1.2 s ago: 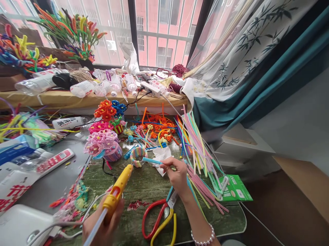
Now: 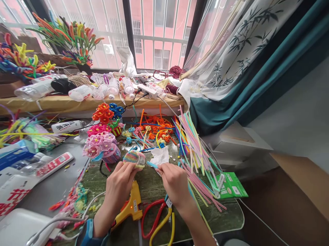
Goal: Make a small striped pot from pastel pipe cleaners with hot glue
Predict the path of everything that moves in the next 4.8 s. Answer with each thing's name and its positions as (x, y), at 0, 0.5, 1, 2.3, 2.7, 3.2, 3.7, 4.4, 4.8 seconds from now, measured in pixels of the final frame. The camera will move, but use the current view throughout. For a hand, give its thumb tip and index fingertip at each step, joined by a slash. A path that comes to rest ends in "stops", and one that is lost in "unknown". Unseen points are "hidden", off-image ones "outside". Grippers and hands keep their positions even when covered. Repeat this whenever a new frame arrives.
small pastel striped pot: (134, 159) (133, 159) (134, 161) (131, 161) (133, 158) (140, 181) stops
folded blue pipe cleaner: (153, 165) (149, 166) (144, 169) (139, 163) (141, 162) (143, 180) (145, 181) stops
left hand: (137, 169)/(137, 171) (136, 170)/(137, 170) (138, 171)/(141, 170) (140, 170)/(140, 176) (137, 167)/(137, 169) (138, 167)/(141, 173) (140, 168)/(141, 176) (141, 168)/(140, 180) (140, 167)/(140, 177)
right hand: (159, 167)/(160, 175) (155, 168)/(156, 177) (146, 167)/(145, 174) (141, 166)/(139, 173) (144, 167)/(142, 168) (142, 166)/(140, 164) (141, 165)/(139, 169) (142, 163)/(140, 167) (141, 169)/(137, 173)

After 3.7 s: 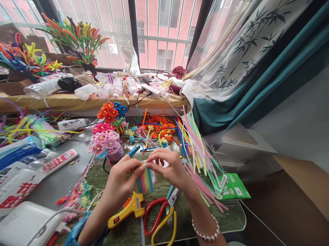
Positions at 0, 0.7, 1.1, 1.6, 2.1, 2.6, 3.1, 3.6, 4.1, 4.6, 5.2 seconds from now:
small pastel striped pot: (145, 179) (146, 178) (145, 178) (145, 180) (144, 176) (139, 153) (143, 160) stops
left hand: (144, 165)/(145, 173) (145, 166)/(145, 177) (144, 165)/(144, 174) (146, 164)/(146, 172) (145, 160)/(145, 168) (146, 155)/(144, 149) (144, 151)/(142, 157) stops
right hand: (146, 163)/(144, 166) (147, 160)/(145, 165) (146, 166)/(141, 170) (145, 164)/(146, 167) (145, 168)/(145, 163) (143, 163)/(147, 150) (145, 157)/(146, 146) (144, 168)/(147, 140) (145, 168)/(145, 147) (144, 171)/(145, 149) (144, 171)/(145, 150)

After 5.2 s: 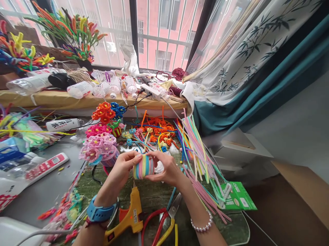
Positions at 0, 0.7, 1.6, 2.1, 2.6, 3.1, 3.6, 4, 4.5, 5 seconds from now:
small pastel striped pot: (143, 167) (146, 164) (141, 157) stops
short pink pipe cleaner: hidden hidden hidden (197, 185) (198, 187) (193, 182) (178, 192) (147, 181) (140, 162) (150, 159)
left hand: (144, 157)/(140, 162) (144, 161)/(142, 165) (138, 169)/(144, 168) (156, 181)/(159, 182) (163, 192)/(167, 194) (167, 197)/(174, 201) (181, 196)/(180, 191) (143, 183)/(147, 178) (138, 166)/(142, 165) (148, 160)/(148, 173)
right hand: (144, 180)/(145, 156) (155, 151)/(151, 156) (201, 193)/(198, 197) (203, 188)/(201, 190) (204, 188)/(203, 192) (199, 190)/(197, 193) (180, 196)/(175, 194) (166, 185)/(165, 185) (158, 157)/(155, 154) (154, 153)/(152, 155)

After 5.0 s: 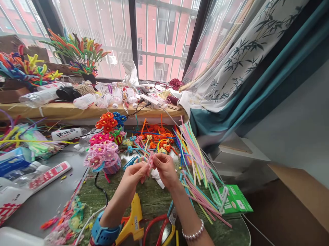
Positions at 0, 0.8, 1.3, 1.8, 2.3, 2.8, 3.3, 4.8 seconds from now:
left hand: (149, 165)/(149, 177) (152, 171)/(149, 183) (150, 169)/(150, 177) (150, 167)/(151, 162) (149, 168)/(150, 164) (147, 169)/(149, 165) (147, 170)/(148, 166) (143, 168)/(143, 165)

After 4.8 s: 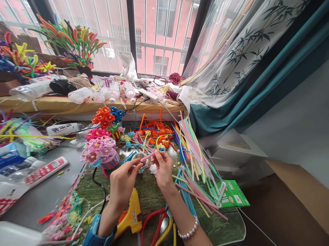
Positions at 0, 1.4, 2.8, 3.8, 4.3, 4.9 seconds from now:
short pink pipe cleaner: (148, 157) (144, 166) (140, 164) (140, 163) (146, 164) (142, 163)
left hand: (141, 164)/(141, 161) (140, 167)/(143, 168) (140, 167)/(141, 166) (140, 166)/(140, 163) (140, 165)/(139, 159) (137, 165)/(137, 163)
right hand: (156, 151)/(155, 153) (145, 165)/(144, 170) (141, 164)/(137, 166) (140, 165)/(138, 167) (144, 159)/(144, 159) (147, 161)/(148, 159)

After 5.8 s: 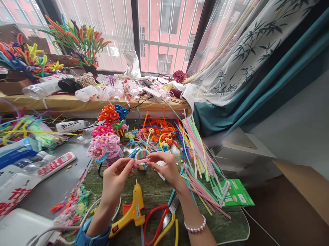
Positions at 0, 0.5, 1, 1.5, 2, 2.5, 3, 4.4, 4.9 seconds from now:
yellow hot glue gun: (136, 206) (136, 206) (136, 205) (127, 187) (129, 175) (129, 175) (128, 176) (135, 195) (137, 192)
short pink pipe cleaner: (141, 161) (142, 158) (148, 152) (149, 152) (144, 154) (145, 155) (145, 154) (156, 147) (156, 148)
left hand: (137, 162)/(135, 162) (120, 164)/(122, 176) (117, 224)/(130, 204) (122, 197)/(122, 187) (132, 186)/(122, 204) (131, 186)/(127, 200) (130, 186)/(126, 200) (128, 210)/(129, 195) (132, 173)/(138, 160)
right hand: (147, 163)/(146, 160) (151, 160)/(150, 162) (156, 155)/(156, 156) (156, 155)/(155, 155) (153, 158)/(150, 157) (153, 158)/(149, 157) (153, 158)/(150, 157) (163, 151)/(162, 151) (163, 152)/(162, 152)

